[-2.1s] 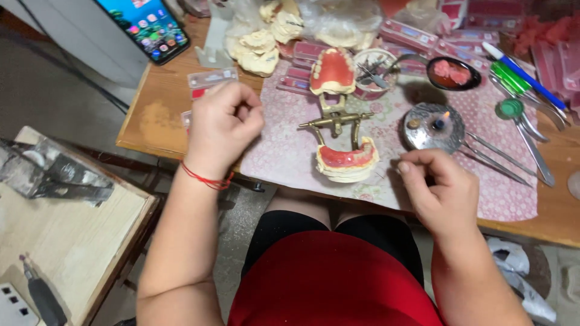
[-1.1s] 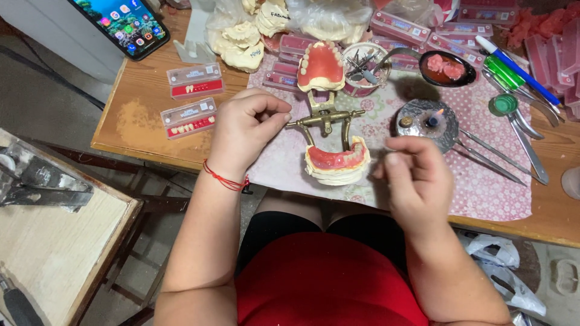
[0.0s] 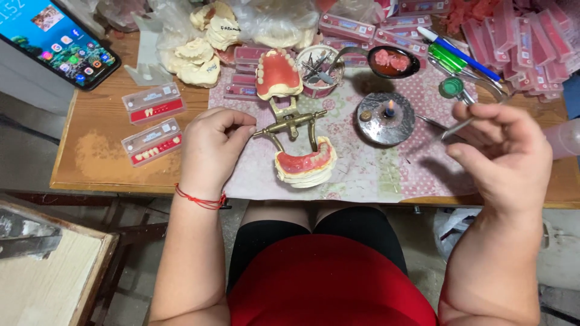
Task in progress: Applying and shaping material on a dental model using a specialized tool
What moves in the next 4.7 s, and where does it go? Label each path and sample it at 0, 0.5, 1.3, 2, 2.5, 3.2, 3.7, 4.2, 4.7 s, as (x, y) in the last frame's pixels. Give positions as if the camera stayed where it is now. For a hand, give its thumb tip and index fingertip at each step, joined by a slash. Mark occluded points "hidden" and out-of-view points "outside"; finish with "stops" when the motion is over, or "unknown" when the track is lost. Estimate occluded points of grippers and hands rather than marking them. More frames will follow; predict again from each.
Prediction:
metal wax spatula: (460, 126) (455, 86) (375, 182) (360, 195) (378, 191) (475, 106) (454, 132) (442, 144) (442, 144)
right hand: (448, 151)/(477, 112) (469, 82)/(456, 79) (399, 188)/(391, 176) (373, 201)/(368, 190) (392, 194)/(388, 184) (466, 106)/(463, 100) (453, 142)/(459, 137) (438, 147)/(444, 149) (315, 193)/(329, 123)

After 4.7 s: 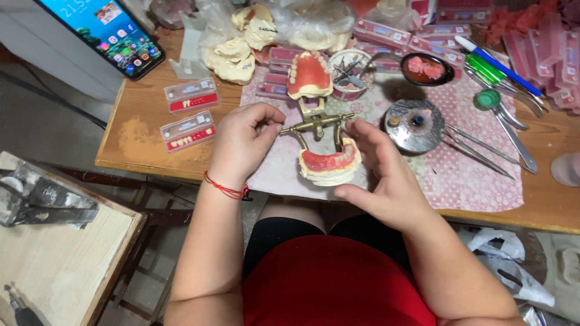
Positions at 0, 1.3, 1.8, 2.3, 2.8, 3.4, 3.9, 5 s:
left hand: (279, 128)/(282, 121) (318, 157)/(324, 156) (324, 154)/(332, 156) (329, 156)/(334, 157) (321, 146)/(323, 140) (339, 192)/(328, 155) stops
right hand: (337, 193)/(358, 125) (340, 188)/(352, 130) (340, 188)/(354, 131) (340, 188)/(353, 133) (341, 190)/(355, 132) (340, 182)/(337, 171) (337, 182)/(333, 170) (335, 180)/(330, 172)

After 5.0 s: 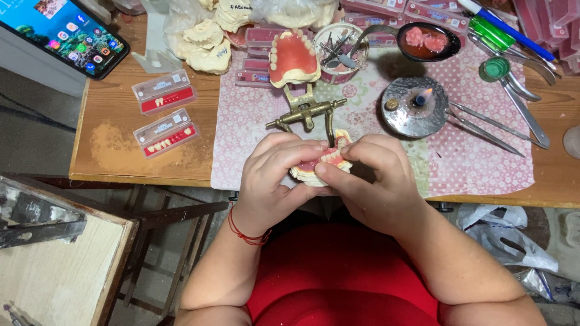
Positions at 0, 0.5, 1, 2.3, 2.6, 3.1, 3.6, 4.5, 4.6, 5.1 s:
right hand: (328, 175)/(321, 167) (326, 178)/(321, 166) (330, 179)/(322, 166) (329, 181)/(320, 169) (330, 179)/(319, 168) (331, 178)/(320, 167) (345, 179)/(355, 168) (342, 179)/(333, 173) (339, 176)/(327, 169) (345, 178)/(356, 148)

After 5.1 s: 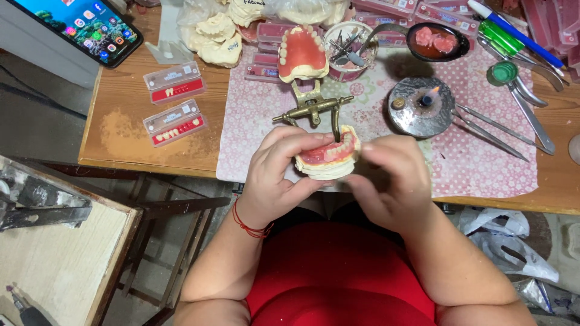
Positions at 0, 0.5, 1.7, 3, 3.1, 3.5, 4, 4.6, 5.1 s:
metal wax spatula: (493, 139) (493, 139) (486, 134) (487, 136) (484, 137) (484, 137) (479, 152) (397, 212) (392, 210)
left hand: (338, 179)/(324, 140) (319, 182)/(312, 137) (313, 183)/(303, 120) (343, 178)/(333, 139) (342, 175)/(335, 139) (343, 168)/(337, 137) (352, 174)/(336, 133) (359, 171)/(344, 140) (357, 169)/(345, 139)
right hand: (351, 173)/(364, 143) (469, 130)/(490, 128) (476, 120)/(464, 105) (483, 128)/(474, 124) (483, 128)/(475, 124) (483, 128)/(472, 123) (478, 147)/(477, 113) (368, 180)/(387, 195) (367, 173)/(385, 193)

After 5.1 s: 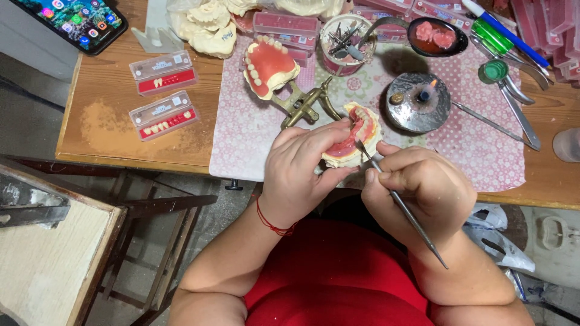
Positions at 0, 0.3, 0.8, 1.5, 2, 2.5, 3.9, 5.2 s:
metal wax spatula: (402, 205) (396, 204) (386, 203) (381, 201) (378, 197) (376, 196) (471, 185) (483, 138)
left hand: (359, 164)/(347, 134) (358, 167)/(346, 134) (354, 163)/(347, 133) (353, 166)/(345, 136) (352, 167)/(345, 135) (350, 166)/(346, 132) (345, 149)/(340, 147) unknown
right hand: (371, 168)/(390, 188) (367, 167)/(385, 187) (361, 172)/(381, 187) (366, 170)/(382, 196) (366, 173)/(376, 193) (359, 174)/(368, 189) (446, 159)/(469, 170) (464, 130)/(467, 120)

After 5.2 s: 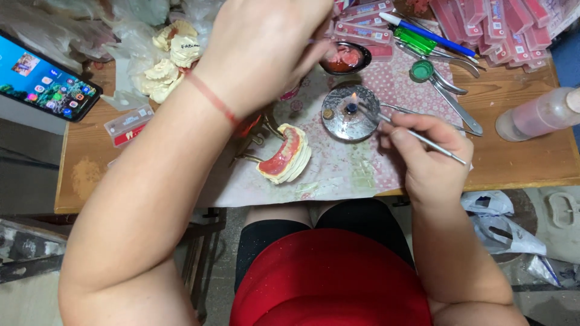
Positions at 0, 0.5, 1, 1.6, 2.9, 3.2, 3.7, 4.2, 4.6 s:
metal wax spatula: (412, 133) (411, 120) (416, 49) (411, 51) (409, 48) (412, 57) (346, 168) (360, 187) (400, 112)
right hand: (394, 129)/(396, 119) (412, 115)/(407, 114) (434, 38)/(426, 42) (414, 43)/(410, 41) (423, 37)/(411, 40) (427, 49)/(413, 50) (359, 176)/(352, 167) (359, 190)/(352, 179) (402, 108)/(401, 106)

